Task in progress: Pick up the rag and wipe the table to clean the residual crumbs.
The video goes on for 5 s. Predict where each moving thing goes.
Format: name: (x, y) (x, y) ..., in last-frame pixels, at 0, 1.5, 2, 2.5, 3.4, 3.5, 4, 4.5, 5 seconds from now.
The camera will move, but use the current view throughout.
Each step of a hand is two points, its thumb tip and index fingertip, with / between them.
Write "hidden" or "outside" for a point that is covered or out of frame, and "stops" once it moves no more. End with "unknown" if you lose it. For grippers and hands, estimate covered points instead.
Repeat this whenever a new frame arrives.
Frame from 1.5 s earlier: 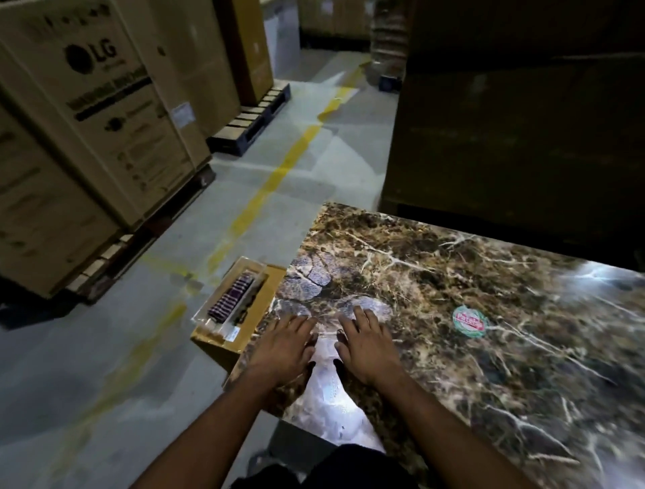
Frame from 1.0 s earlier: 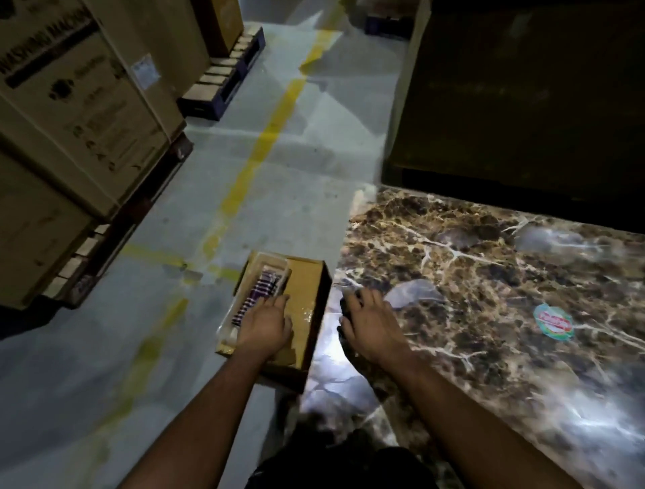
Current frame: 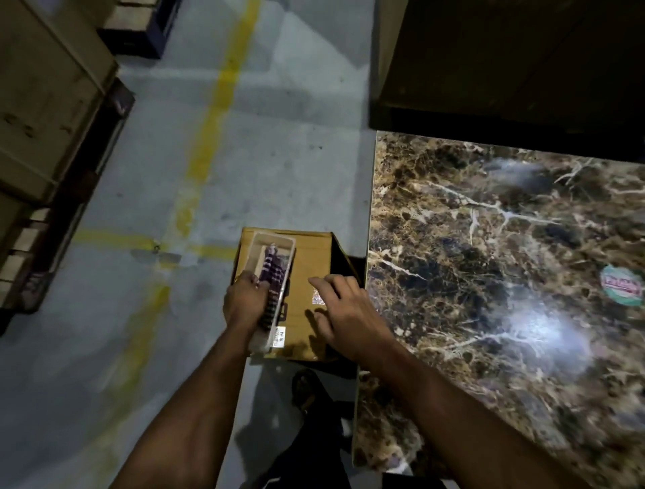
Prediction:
purple and white checkered rag: (270, 284) (479, 262) (446, 197) (428, 171) (409, 178) (396, 192) (405, 234) (424, 249) (410, 278)
left hand: (264, 282)/(258, 284) (420, 263)/(414, 234) (411, 220)/(401, 192) (407, 225)/(393, 208) (408, 268)/(397, 244) (407, 277)/(395, 252) (403, 313)/(395, 290) (396, 345)/(392, 314) (395, 387)/(392, 354)
right hand: (318, 314)/(313, 277) (457, 250)/(464, 224) (427, 187)/(429, 164) (410, 166)/(407, 142) (387, 173)/(389, 148) (370, 189)/(368, 162) (380, 235)/(375, 206) (399, 244)/(402, 214) (383, 277)/(383, 246)

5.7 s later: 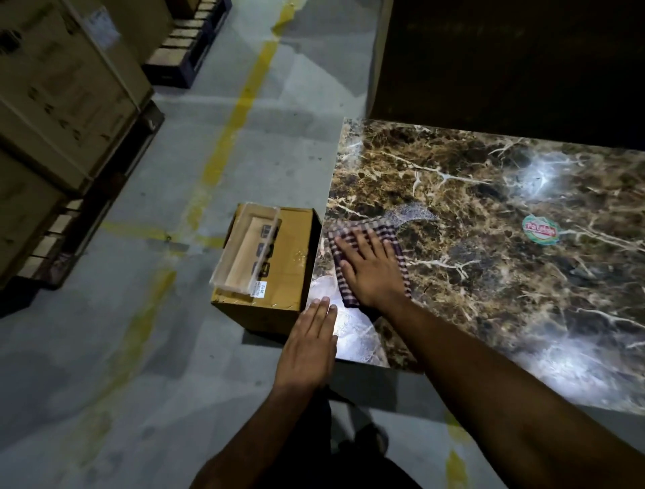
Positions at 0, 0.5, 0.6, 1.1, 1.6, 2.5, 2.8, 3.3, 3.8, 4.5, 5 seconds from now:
purple and white checkered rag: (369, 263) (342, 285) (338, 303) (361, 329) (384, 302) (385, 241) (386, 205) (398, 178) (403, 147) (438, 159) (457, 180)
left hand: (333, 336)/(331, 307) (319, 364)/(319, 331) (314, 376)/(319, 345) (309, 364)/(308, 347) (328, 340)/(333, 316) (341, 251)/(345, 233) (352, 225)/(351, 201) (358, 186)/(355, 163) (358, 167)/(358, 145) (396, 175)/(393, 156) (398, 199)/(392, 178)
right hand: (345, 259)/(343, 234) (315, 286)/(312, 259) (311, 309)/(301, 283) (335, 332)/(328, 301) (357, 295)/(362, 265) (363, 241)/(362, 216) (365, 199)/(368, 181) (377, 175)/(377, 157) (385, 141)/(387, 125) (419, 155)/(418, 138) (438, 173)/(439, 154)

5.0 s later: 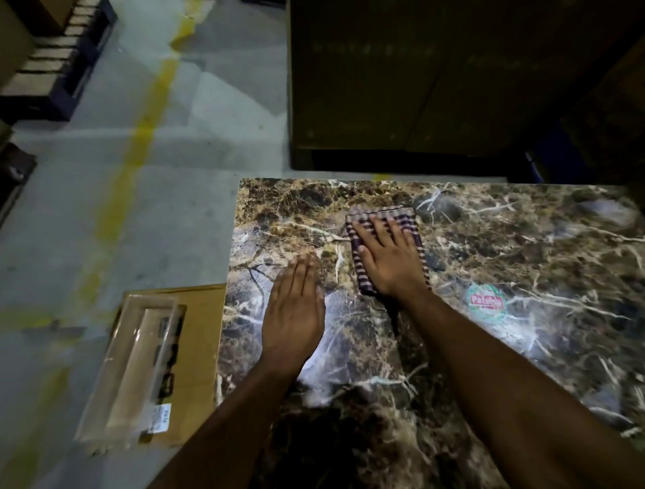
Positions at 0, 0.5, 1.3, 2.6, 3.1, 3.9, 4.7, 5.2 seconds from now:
purple and white checkered rag: (387, 251) (385, 281) (401, 373) (422, 488) (451, 449) (429, 327) (419, 233) (436, 208)
left hand: (318, 292)/(307, 261) (323, 350)/(308, 314) (336, 435)/(322, 391) outside/(341, 444) (373, 431)/(361, 386) (370, 318)/(361, 286) (357, 235)/(350, 211) (381, 218)/(374, 195)
right hand: (363, 245)/(361, 219) (357, 277)/(356, 248) (369, 371)/(366, 331) outside/(378, 437) (415, 450)/(407, 405) (401, 326)/(393, 294) (396, 235)/(385, 210) (414, 204)/(408, 180)

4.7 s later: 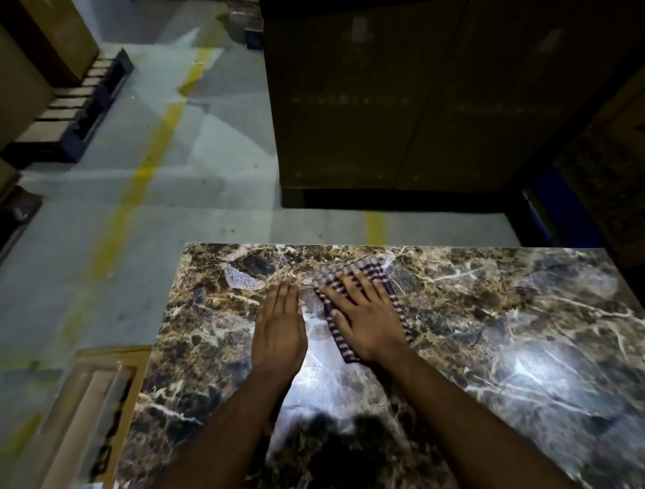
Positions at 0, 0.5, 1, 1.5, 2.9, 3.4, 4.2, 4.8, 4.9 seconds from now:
purple and white checkered rag: (362, 309) (386, 278) (403, 273) (403, 309) outside outside outside outside (533, 485)
left hand: (295, 309)/(291, 282) (323, 291)/(318, 264) (360, 295)/(353, 268) (363, 324)/(354, 295) outside/(370, 444) outside outside outside/(419, 439) (436, 474)/(417, 425)
right hand: (337, 310)/(328, 282) (362, 274)/(357, 247) (377, 268)/(382, 241) (376, 309)/(377, 277) (444, 482)/(442, 430) outside/(435, 456) outside outside/(480, 480) (498, 479)/(487, 427)

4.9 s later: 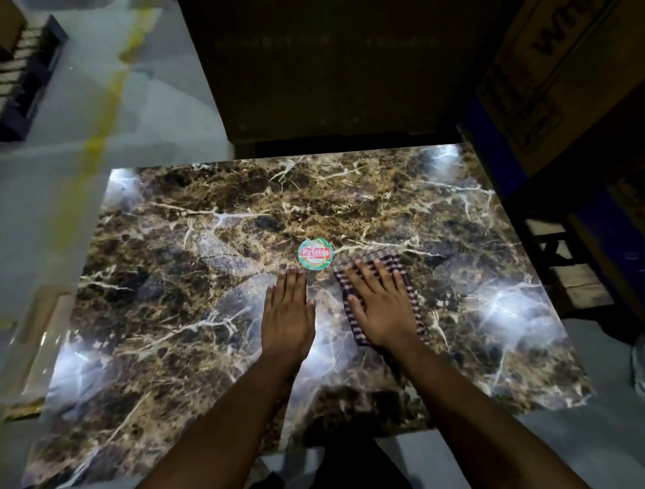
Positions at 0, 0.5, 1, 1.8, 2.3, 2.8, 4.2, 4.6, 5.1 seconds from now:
purple and white checkered rag: (379, 297) (361, 244) (353, 209) (379, 182) (406, 185) (412, 194) (434, 330) (440, 366) (486, 378)
left hand: (309, 298)/(299, 271) (313, 245)/(302, 223) (316, 207)/(307, 187) (343, 180)/(334, 162) (361, 189)/(356, 170) (367, 216)/(359, 194) (390, 339)/(381, 307) (402, 383)/(393, 347) (415, 382)/(405, 346)
right hand: (354, 296)/(352, 268) (337, 242)/(337, 218) (330, 211)/(324, 190) (361, 183)/(356, 164) (385, 183)/(381, 164) (393, 191)/(392, 171) (407, 327)/(406, 296) (412, 359)/(411, 325) (456, 375)/(454, 340)

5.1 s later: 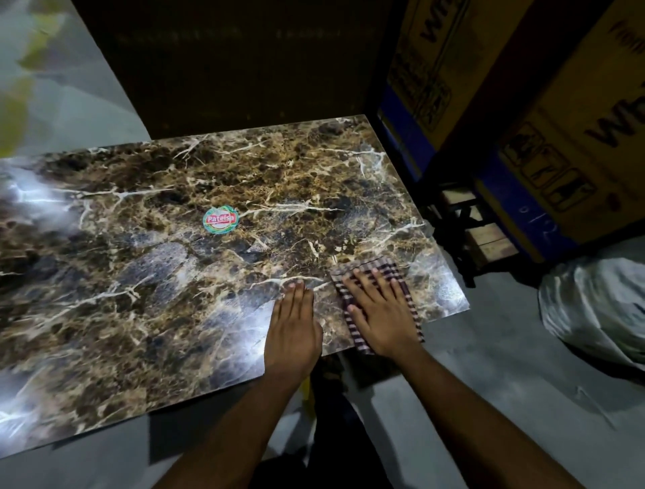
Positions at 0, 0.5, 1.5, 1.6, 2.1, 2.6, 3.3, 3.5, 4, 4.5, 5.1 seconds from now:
purple and white checkered rag: (377, 305) (391, 264) (349, 186) (359, 185) (346, 150) (352, 133) (378, 163) (366, 172) (387, 231) (422, 276) (438, 281)
left hand: (315, 318)/(308, 290) (329, 272)/(319, 247) (321, 184)/(310, 168) (319, 180)/(308, 164) (312, 158)/(302, 142) (324, 142)/(316, 126) (335, 175)/(327, 159) (339, 186)/(330, 169) (350, 234)/(339, 219) (363, 288)/(354, 263) (362, 290)/(355, 268)
right hand: (352, 307)/(350, 278) (369, 260)/(367, 237) (330, 186)/(325, 168) (340, 189)/(333, 171) (328, 149)/(323, 135) (335, 131)/(332, 118) (361, 163)/(355, 148) (347, 172)/(341, 157) (368, 236)/(359, 214) (399, 280)/(391, 255) (415, 277)/(414, 252)

